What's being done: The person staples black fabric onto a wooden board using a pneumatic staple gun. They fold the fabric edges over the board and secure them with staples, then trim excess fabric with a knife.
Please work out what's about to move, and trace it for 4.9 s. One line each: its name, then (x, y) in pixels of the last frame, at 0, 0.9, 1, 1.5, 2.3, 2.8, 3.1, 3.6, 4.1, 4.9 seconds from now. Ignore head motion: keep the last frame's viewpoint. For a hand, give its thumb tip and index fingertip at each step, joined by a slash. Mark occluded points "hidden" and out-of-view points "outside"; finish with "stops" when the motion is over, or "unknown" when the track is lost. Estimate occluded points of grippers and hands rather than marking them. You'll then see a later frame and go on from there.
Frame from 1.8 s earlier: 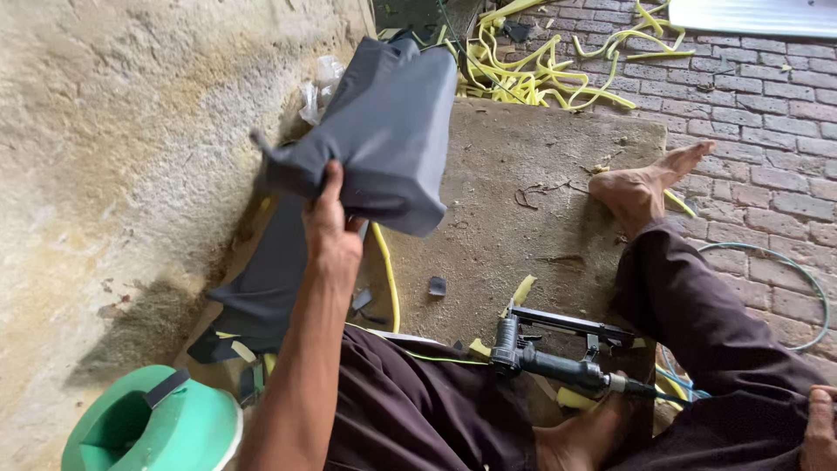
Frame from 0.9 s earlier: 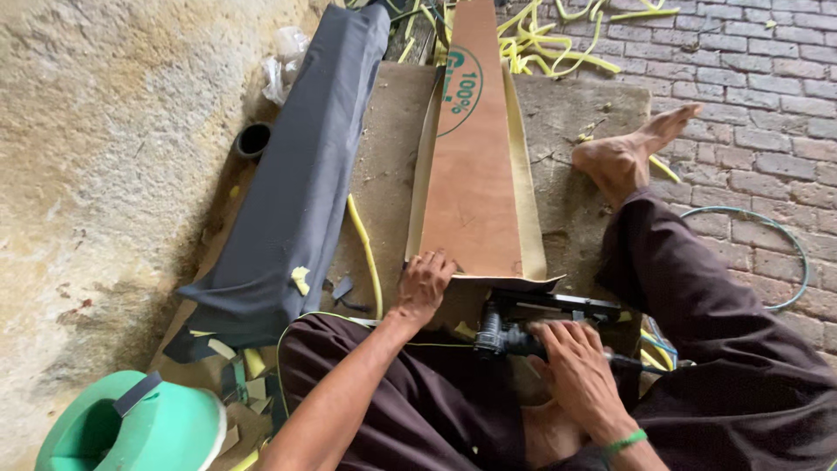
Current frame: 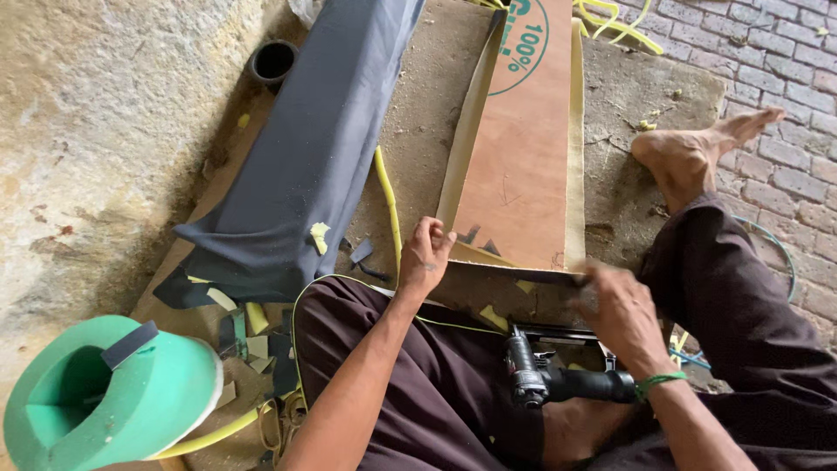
padded plywood board with black fabric cover: (521, 124) (529, 122) (532, 118) (525, 124) (524, 124) (504, 129) (520, 139) (515, 143) (516, 133) (576, 183)
black pneumatic staple gun: (556, 370) (556, 370) (556, 370) (556, 370) (556, 370) (533, 363) (570, 304) (573, 265) (556, 272) (590, 350)
left hand: (455, 235)/(442, 229) (468, 239)/(469, 235) (476, 248)/(477, 244) (469, 271)/(479, 270) (483, 247)/(493, 240) (502, 252)/(487, 239) (507, 249)/(490, 232) (506, 247)/(490, 236) (501, 237)/(487, 224) (546, 327)/(525, 304)
right hand: (569, 303)/(581, 270) (572, 261)/(566, 272) (578, 257)/(575, 268) (566, 279)/(569, 285) (575, 286)/(580, 281) (554, 394)/(539, 339) (563, 330)/(589, 326) (564, 279)/(591, 280) (556, 300)/(573, 285) (619, 353)/(598, 336)

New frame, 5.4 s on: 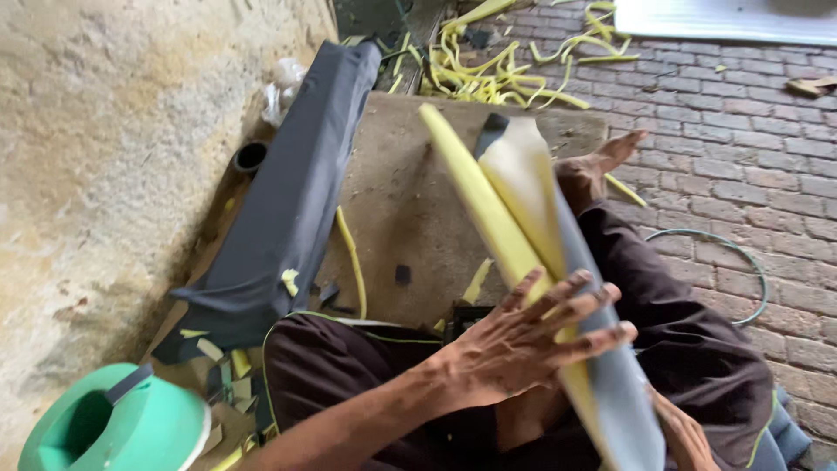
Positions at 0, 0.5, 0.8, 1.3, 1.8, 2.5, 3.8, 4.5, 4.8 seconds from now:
padded plywood board with black fabric cover: (556, 255) (654, 253) (440, 36) (413, 158) (458, 203) (460, 234) (437, 174) stops
left hand: (553, 376)/(611, 333) (596, 219)/(600, 200) outside (236, 52)/(222, 48) (430, 310)/(432, 304) (440, 336)/(452, 317) (419, 287)/(418, 283) (422, 310)/(414, 300) (424, 309)/(412, 299)
right hand: (643, 419)/(641, 388) (745, 366)/(825, 317) (605, 321)/(686, 255) (522, 396)/(524, 351) (504, 355)/(503, 344) (500, 334)/(486, 336) (501, 271)/(506, 267) (462, 306)/(465, 281) (468, 305)/(474, 281)

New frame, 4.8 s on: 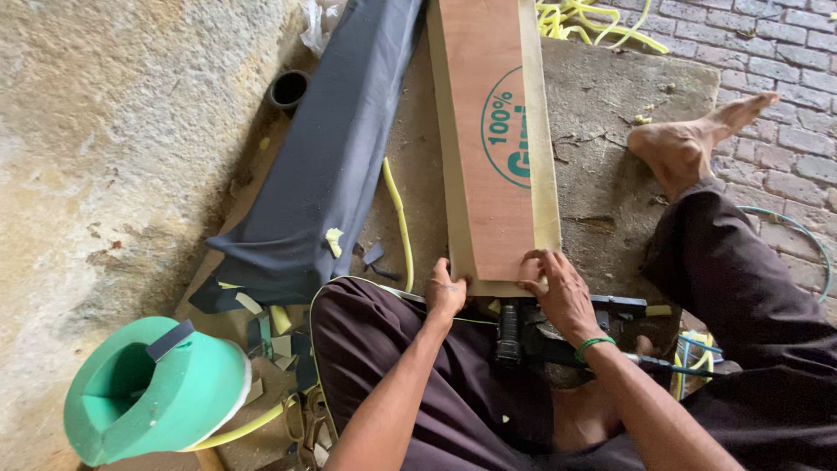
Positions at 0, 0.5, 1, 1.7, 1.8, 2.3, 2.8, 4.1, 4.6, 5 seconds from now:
padded plywood board with black fabric cover: (492, 128) (495, 129) (512, 87) (545, 48) (551, 43) (540, 83) (528, 99) (513, 123) (516, 133) (517, 135)
black pneumatic staple gun: (534, 336) (534, 336) (534, 336) (534, 336) (534, 336) (534, 336) (534, 336) (544, 334) (615, 287) (610, 271)
left hand: (466, 279)/(452, 266) (472, 290)/(479, 277) (496, 226)/(499, 222) (510, 180)/(515, 163) (513, 173)/(512, 162) (523, 205)/(522, 201) (552, 223)/(525, 221) (547, 267)/(550, 256) (561, 258)/(547, 243) (553, 255)/(544, 244)
right hand: (521, 284)/(530, 257) (530, 298)/(531, 291) (585, 223)/(574, 218) (605, 163)/(615, 156) (619, 167)/(628, 153) (599, 217)/(596, 202) (617, 222)/(628, 206) (547, 373)/(549, 314) (613, 311)/(624, 298) (605, 291)/(624, 301)

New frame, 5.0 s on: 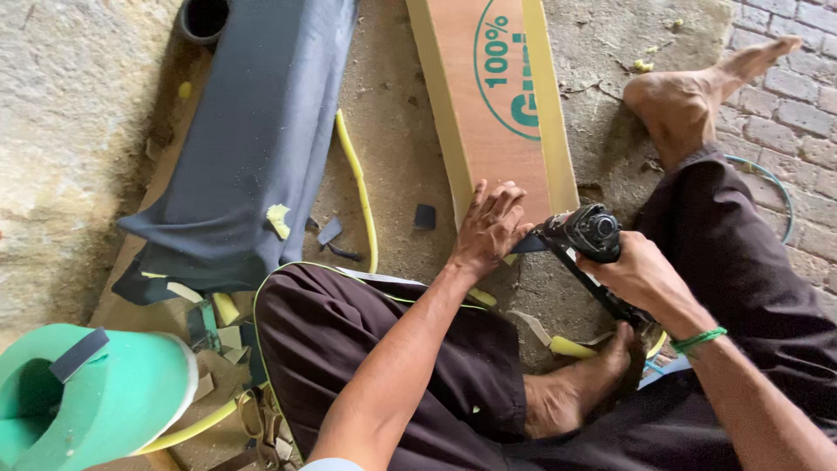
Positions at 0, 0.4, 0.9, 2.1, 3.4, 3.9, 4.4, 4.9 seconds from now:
padded plywood board with black fabric cover: (492, 85) (495, 87) (496, 76) (539, 74) (499, 111) (498, 112) (503, 111) (504, 103)
black pneumatic staple gun: (588, 243) (583, 255) (557, 334) (568, 323) (589, 273) (572, 268) (563, 266) (544, 334)
left hand: (529, 227)/(519, 213) (528, 224)/(520, 211) (514, 250)/(508, 242) (592, 239)/(580, 229) (515, 251)/(503, 252) (512, 250)/(503, 251) (512, 246)/(511, 232) (517, 240)/(509, 236)
right hand: (582, 267)/(601, 275) (576, 283)/(583, 265) (554, 365)/(546, 308) (615, 228)/(589, 210) (578, 292)/(588, 278) (567, 286)/(571, 268) (554, 283)/(556, 263) (549, 375)/(559, 319)

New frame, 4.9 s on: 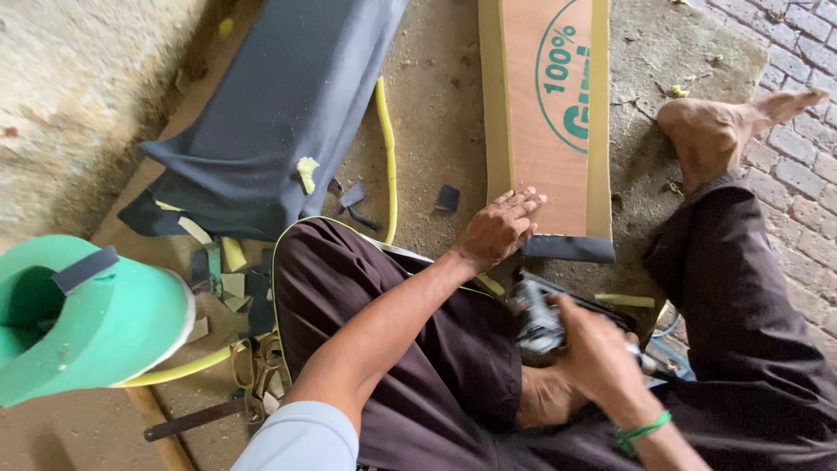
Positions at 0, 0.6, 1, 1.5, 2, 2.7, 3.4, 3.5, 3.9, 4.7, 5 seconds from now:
padded plywood board with black fabric cover: (547, 89) (542, 83) (583, 59) (618, 55) (542, 73) (536, 95) (535, 95) (536, 95) (534, 92) (589, 144) (623, 181)
black pneumatic staple gun: (549, 321) (572, 343) (586, 336) (586, 336) (551, 329) (619, 271) (618, 260) (618, 259) (605, 273) (582, 310) (572, 327)
left hand: (534, 228)/(527, 223) (563, 256)/(588, 238) (617, 238)/(625, 216) (645, 229)/(641, 209) (574, 246)/(584, 235) (581, 245)/(578, 233) (567, 224)/(570, 232) (569, 223)/(576, 230) (580, 236)/(583, 226) (710, 374)/(695, 348) (683, 338)/(827, 333)
right hand: (545, 363)/(563, 311) (549, 365)/(548, 326) (594, 292)/(596, 259) (619, 287)/(649, 236) (554, 346)/(560, 291) (608, 288)/(633, 291) (601, 274)/(605, 250) (600, 275)/(605, 251) (594, 296)/(612, 284) (604, 359)/(624, 323) (630, 412)/(685, 359)

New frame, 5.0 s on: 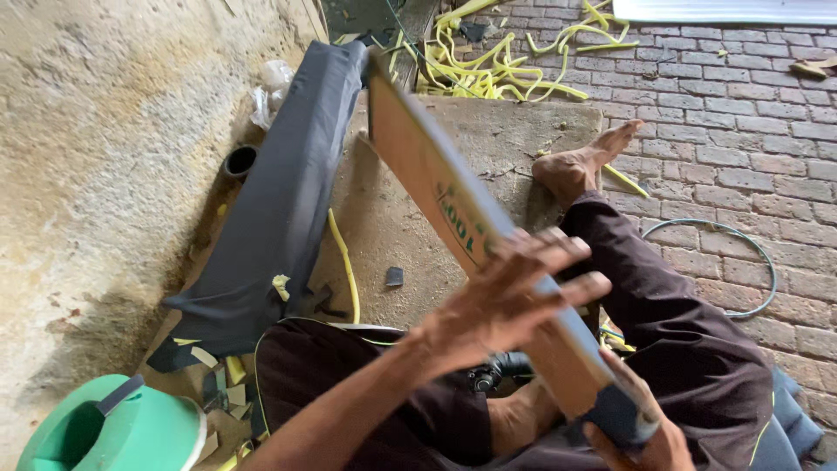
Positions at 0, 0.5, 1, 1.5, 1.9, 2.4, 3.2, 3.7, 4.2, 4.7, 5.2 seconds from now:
padded plywood board with black fabric cover: (484, 229) (491, 241) (274, 137) (458, 243) (463, 195) (421, 150) (437, 158) (438, 153) (439, 157) stops
left hand: (551, 328)/(595, 286) (448, 244)/(444, 207) outside (421, 234)/(419, 231) (437, 305)/(429, 312) (401, 276)/(402, 273) (459, 261)/(466, 253) (461, 262)/(467, 249) (457, 269)/(456, 261) (449, 263)/(458, 258) (420, 261)/(428, 254)
right hand: (587, 424)/(612, 359) (614, 380)/(693, 323) (652, 350)/(689, 312) (555, 378)/(559, 368) (519, 303)/(507, 312) (505, 277)/(503, 261) (487, 261)/(495, 266) (489, 276)/(469, 270) (470, 277)/(468, 250) (472, 280)/(464, 265) (520, 287)/(512, 269)

